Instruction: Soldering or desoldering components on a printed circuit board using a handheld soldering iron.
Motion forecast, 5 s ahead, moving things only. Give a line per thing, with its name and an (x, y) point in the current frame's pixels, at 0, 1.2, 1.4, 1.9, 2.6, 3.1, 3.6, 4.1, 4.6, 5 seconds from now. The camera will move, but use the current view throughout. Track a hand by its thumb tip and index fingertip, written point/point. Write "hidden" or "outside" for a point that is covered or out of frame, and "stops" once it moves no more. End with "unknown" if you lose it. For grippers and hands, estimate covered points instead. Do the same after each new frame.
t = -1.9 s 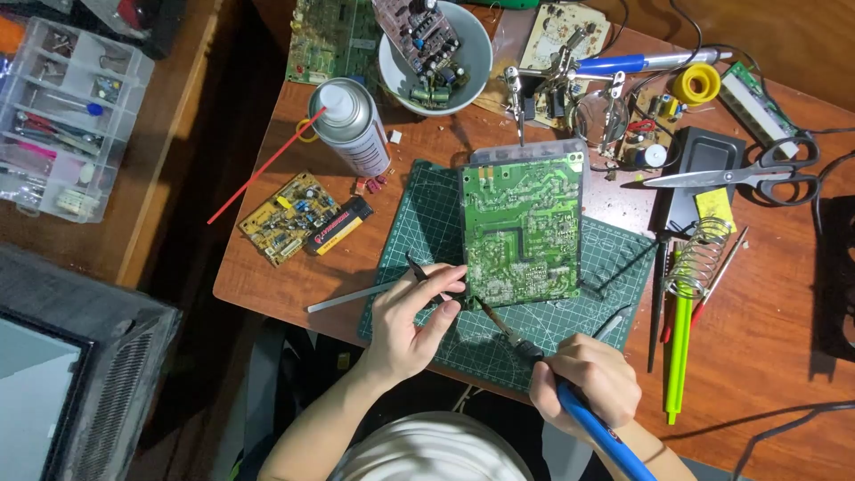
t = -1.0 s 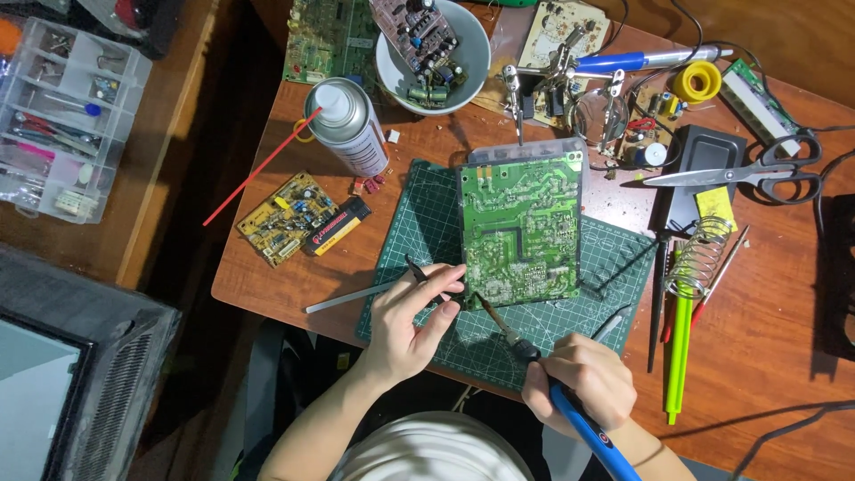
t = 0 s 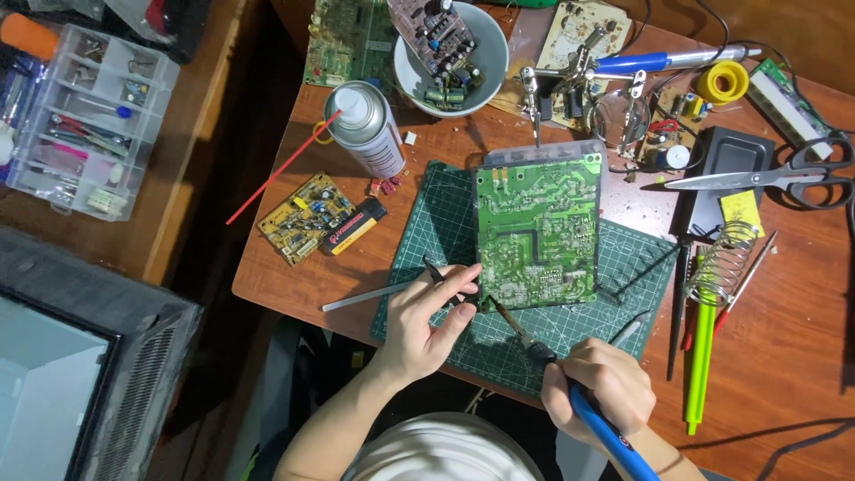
blue-handled soldering iron with black collar: (578, 397) (577, 393) (586, 393) (596, 395) (588, 389) (586, 387) (586, 385) (588, 379) (616, 392) (608, 389)
black tweezers: (440, 279) (428, 275) (431, 274) (432, 273) (448, 261) stops
left hand: (467, 308)/(476, 269) (463, 297)/(463, 261) (467, 297)/(467, 261) (476, 300)/(469, 295) (484, 301)/(456, 318) (483, 299)/(459, 315) (483, 299)/(469, 309) (483, 301)/(482, 297) (488, 300)/(480, 265) (498, 312)/(472, 249)
right hand: (552, 359)/(557, 376) (552, 366)/(560, 373) (567, 362)/(568, 377) (576, 359)/(576, 377) (565, 356)/(566, 370) (561, 358)/(566, 366) (563, 353)/(566, 363) (565, 351)/(569, 359) (594, 358)/(597, 373) (584, 357)/(585, 371)

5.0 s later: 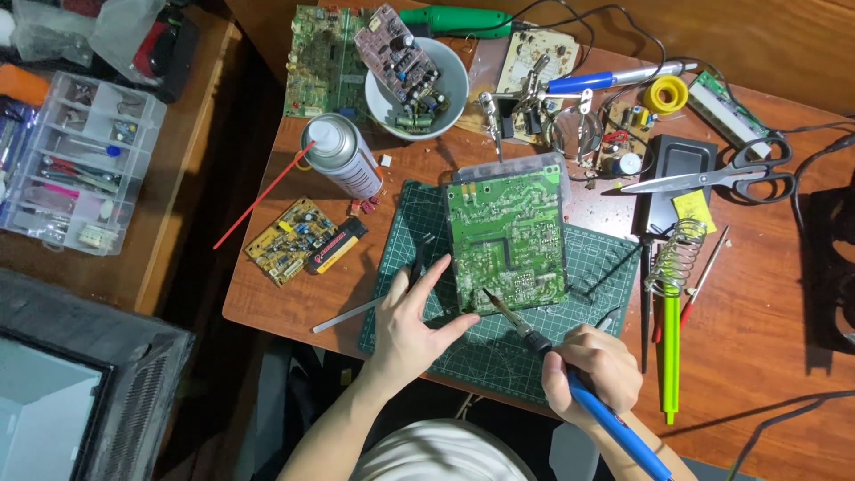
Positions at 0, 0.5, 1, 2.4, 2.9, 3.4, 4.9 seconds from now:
blue-handled soldering iron with black collar: (576, 381) (570, 384) (571, 386) (575, 380) (578, 382) (580, 384) (554, 382)
left hand: (476, 318)/(447, 260) (476, 321)/(449, 274) (475, 321)/(450, 270) (474, 322)/(453, 284) stops
right hand: (552, 352)/(555, 366) (547, 350)/(554, 368) (551, 350)/(557, 366) (557, 352)/(562, 366) (560, 349)/(561, 363) (562, 348)/(564, 367) (530, 353)/(535, 364)

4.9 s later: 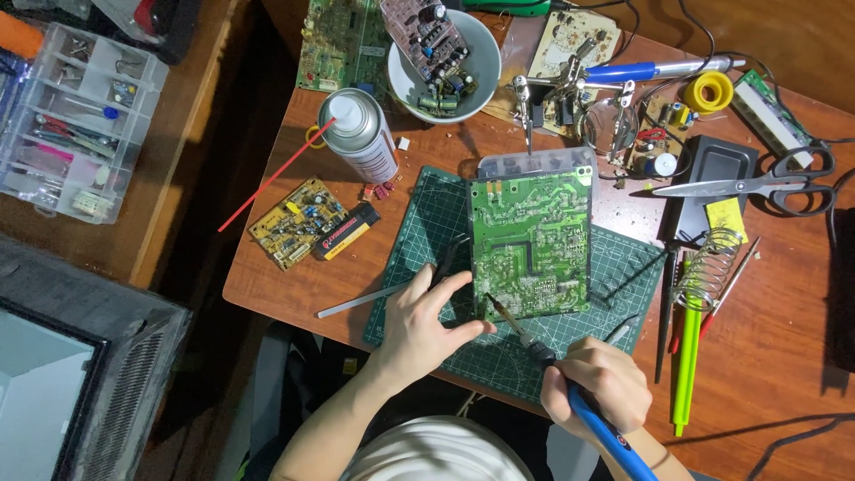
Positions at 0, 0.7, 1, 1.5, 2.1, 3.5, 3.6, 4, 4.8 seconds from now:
right hand: (552, 363)/(555, 374) (561, 367)/(565, 381) (560, 364)/(565, 374) (553, 361)/(564, 365) (551, 355)/(558, 362) (553, 357)/(560, 364) (557, 357)/(563, 364) (566, 357)/(571, 368) (566, 357)/(572, 372)

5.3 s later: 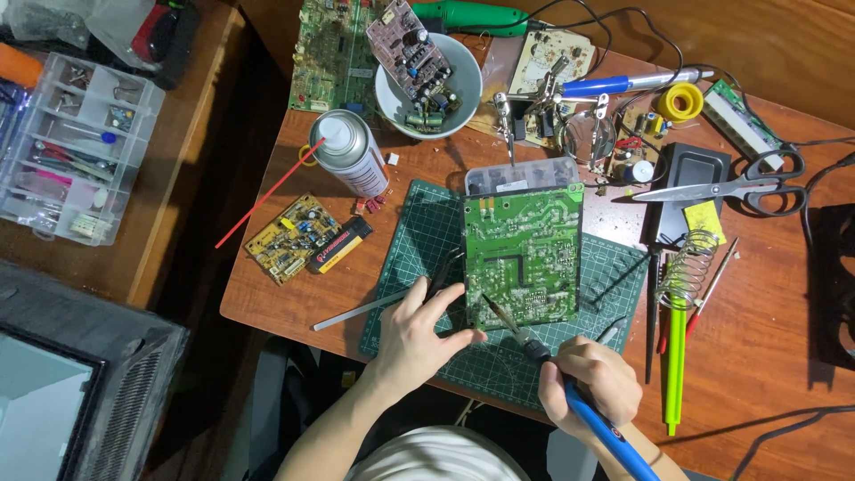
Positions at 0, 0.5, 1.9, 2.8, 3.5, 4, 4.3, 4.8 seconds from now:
blue-handled soldering iron with black collar: (570, 393) (572, 392) (575, 391) (578, 391) stops
right hand: (547, 361)/(553, 373) (550, 359)/(554, 373) (553, 359)/(558, 372) (557, 360)/(562, 373) (567, 353)/(571, 369) stops

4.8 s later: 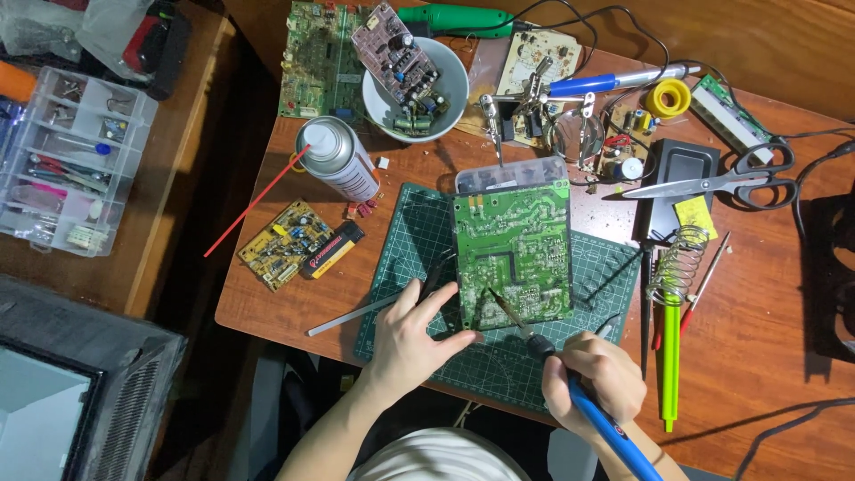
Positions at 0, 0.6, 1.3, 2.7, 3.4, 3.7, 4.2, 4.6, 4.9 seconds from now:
blue-handled soldering iron with black collar: (574, 387) (570, 390) (571, 388) (593, 397) (592, 396) (593, 394) (599, 392) stops
right hand: (553, 355)/(558, 371) (551, 355)/(554, 371) (551, 354)/(555, 370) (572, 358)/(576, 378) (571, 361)/(575, 378) (573, 356)/(576, 378) (578, 353)/(583, 372) stops

